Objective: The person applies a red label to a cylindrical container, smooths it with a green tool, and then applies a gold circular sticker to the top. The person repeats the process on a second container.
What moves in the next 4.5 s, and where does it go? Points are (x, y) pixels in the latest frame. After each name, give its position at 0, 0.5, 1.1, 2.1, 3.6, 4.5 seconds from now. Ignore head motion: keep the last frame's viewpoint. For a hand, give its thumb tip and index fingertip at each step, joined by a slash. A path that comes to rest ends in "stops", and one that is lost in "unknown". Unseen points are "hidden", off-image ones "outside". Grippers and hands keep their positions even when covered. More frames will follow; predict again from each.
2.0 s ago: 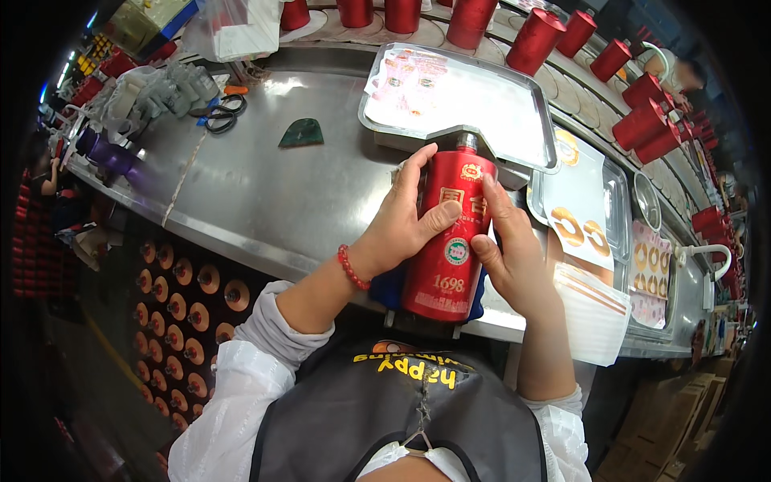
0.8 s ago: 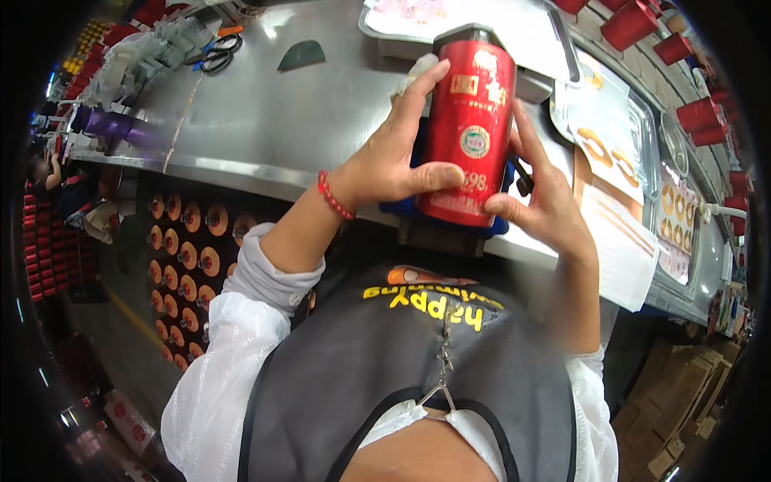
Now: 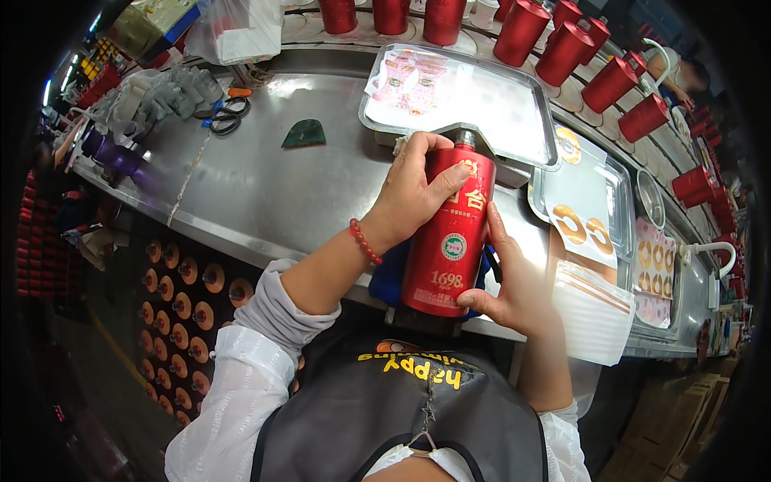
dark green scraper: (305, 135) (305, 135) (305, 135) (330, 168) (415, 230) (397, 198)
dark green scraper: (493, 263) (493, 263) (493, 221) (470, 276) (481, 266) (504, 191)
left hand: (464, 172)/(444, 148) (459, 265)/(447, 176) (455, 277)/(430, 167) (339, 158)/(333, 150) (417, 220)/(412, 211) (408, 175)/(394, 135)
right hand: (451, 305)/(495, 203) (487, 262)/(512, 195) (481, 230)/(490, 204) (459, 263)/(471, 251) (484, 250)/(495, 248) (489, 203)/(492, 183)

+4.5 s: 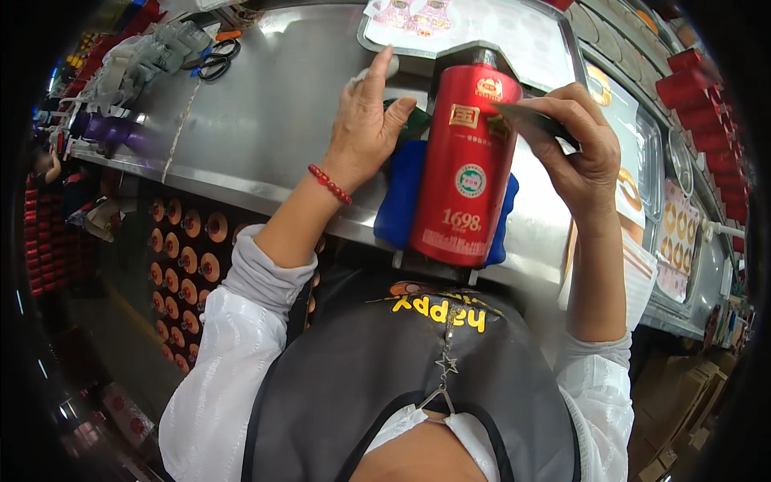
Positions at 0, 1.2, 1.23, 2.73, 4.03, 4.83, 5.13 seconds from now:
thin gold strip: hidden (626, 257) (626, 257) (513, 267) (454, 250) stops
left hand: (416, 101)/(398, 57) (450, 250)/(410, 137) (449, 250)/(409, 137) (416, 239)/(444, 233) (423, 228)/(412, 236) (428, 238)/(410, 239) unknown
right hand: (514, 135)/(519, 111) (611, 254)/(613, 244) (610, 253)/(613, 243) (551, 277)/(557, 276) (483, 250)/(494, 250) stops

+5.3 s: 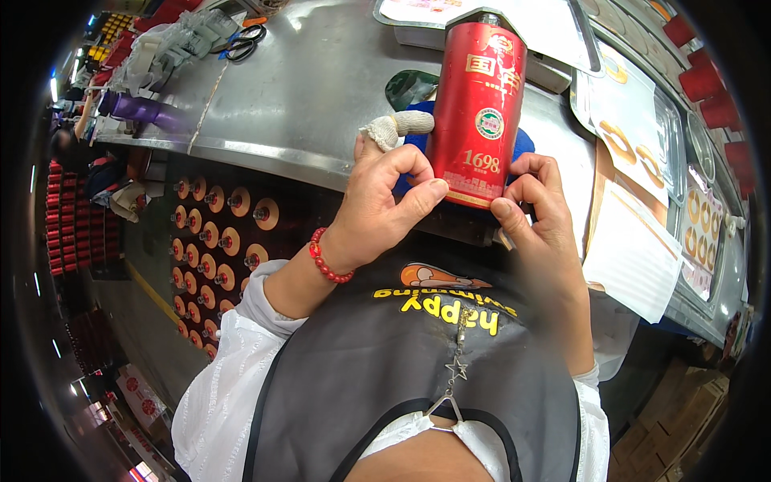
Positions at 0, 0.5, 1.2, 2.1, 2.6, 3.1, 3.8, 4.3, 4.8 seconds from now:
thin gold strip: (469, 200) (471, 200) (469, 198) (486, 200) (482, 200) (470, 198) (495, 205) stops
left hand: (440, 189)/(421, 190) (439, 189)/(420, 189) (435, 188)/(421, 188) (427, 222)/(437, 186) (429, 213)/(450, 208) (464, 204)/(469, 174) (454, 221)/(470, 220) (444, 212)/(459, 228) (439, 211)/(455, 225)
right hand: (493, 203)/(511, 214) (491, 204)/(509, 211) (493, 205)/(513, 210) (504, 204)/(524, 212) (510, 195)/(513, 210) (499, 212)/(514, 211) (520, 216)/(532, 218) (523, 216)/(532, 224) (527, 220)/(536, 228)

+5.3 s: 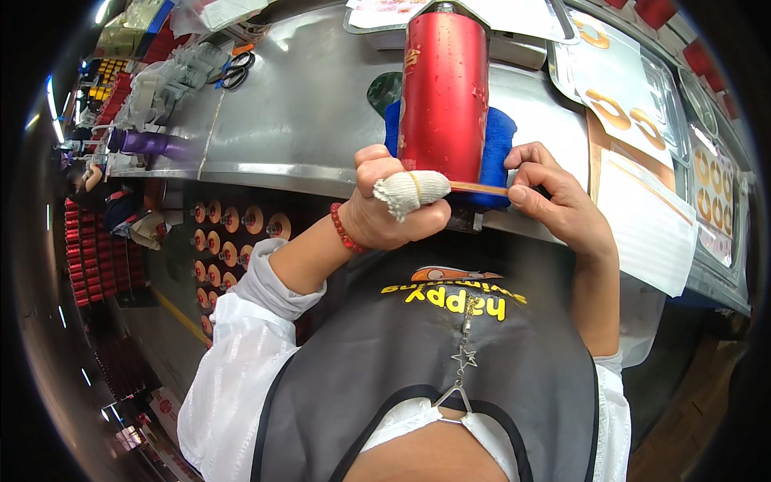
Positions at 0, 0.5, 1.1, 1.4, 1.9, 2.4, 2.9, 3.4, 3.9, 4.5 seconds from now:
thin gold strip: (472, 188) (483, 188) (490, 188) (470, 185) (459, 183) (431, 179) (456, 186) (456, 186) (456, 186) (447, 183)
left hand: (420, 198)/(433, 213) (433, 202)/(449, 213) (441, 203)/(455, 214) (423, 206)/(438, 212) (425, 202)/(438, 213) (419, 184)/(392, 136) (440, 200)/(402, 133) (428, 207)/(442, 207) (416, 198)/(431, 197) (459, 183)/(448, 117)
right hand: (511, 195)/(523, 205) (512, 195)/(523, 203) (508, 196)/(519, 204) (501, 194)/(514, 202) (492, 196)/(504, 195) (488, 203)/(503, 188) (485, 198)/(506, 184) (473, 197)/(498, 184) (479, 193)/(499, 182) (491, 168)/(495, 151)

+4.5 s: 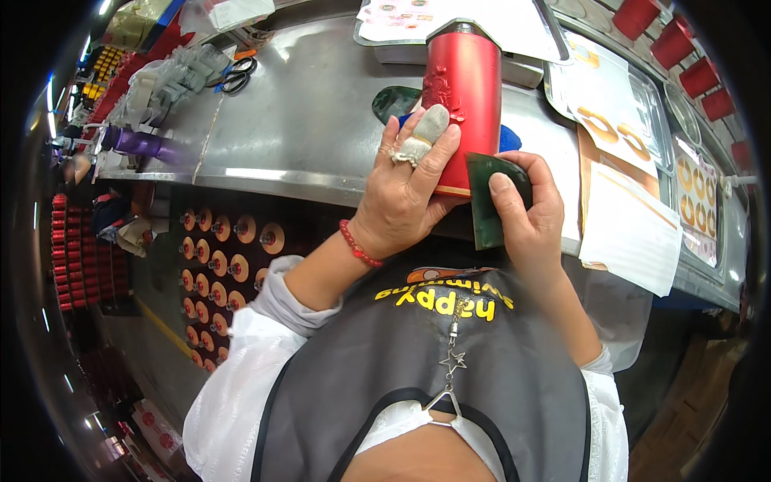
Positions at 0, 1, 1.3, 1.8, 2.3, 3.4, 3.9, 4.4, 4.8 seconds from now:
red bottle with gold lettering: (461, 112) (467, 107) (454, 112) (453, 130) (315, 212) (255, 386) hidden hidden hidden
plain red bottle: hidden hidden hidden hidden hidden hidden hidden (573, 45) (414, 85)
dark green scraper: (494, 196) (505, 208) (499, 211) hidden hidden hidden hidden hidden hidden
thin gold strip: (453, 192) (473, 197) (443, 193) (444, 213) (416, 232) hidden hidden hidden hidden
left hand: (462, 192)/(457, 130) (473, 201)/(478, 138) (432, 198)/(409, 136) (464, 40)/(471, 59) (208, 197)/(234, 182) (251, 386)/(253, 392) (192, 319)/(187, 313) (482, 220)/(481, 154) (375, 114)/(357, 83)
right hand: (495, 177)/(498, 162) (503, 193)/(507, 178) (497, 196)/(500, 181) (599, 76)/(585, 50) unknown

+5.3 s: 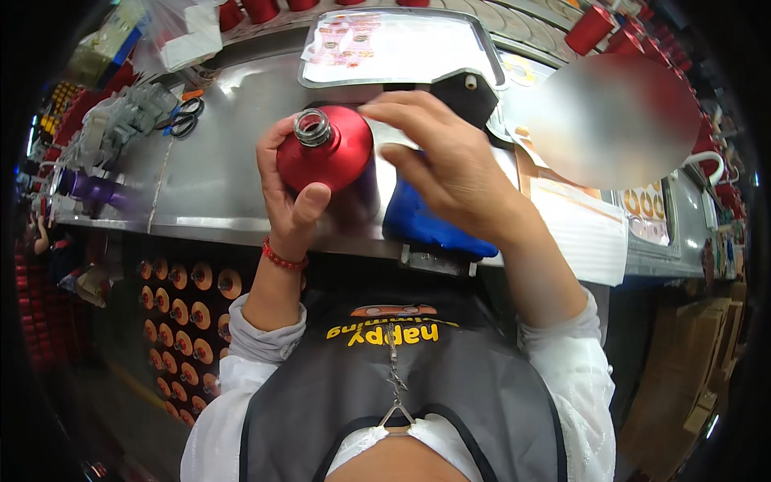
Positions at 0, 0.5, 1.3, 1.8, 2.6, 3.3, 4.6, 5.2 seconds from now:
gold ring sticker: (518, 72) (518, 72) (518, 72) (549, 79) (149, 151) (250, 156) (245, 150) (257, 142)
left hand: (323, 190)/(296, 113) (307, 178)/(309, 104) (319, 184)/(310, 135) (326, 178)/(318, 116) (315, 182)/(330, 97) (313, 166)/(307, 119) (306, 165)/(301, 116) (310, 160)/(299, 112)
right hand: (390, 149)/(368, 112) (529, 60)/(511, 54) (530, 70)/(533, 61) (554, 75)/(560, 82) (442, 38)/(417, 44) (388, 115)/(385, 128) (379, 135)/(370, 108) (362, 136)/(363, 105)

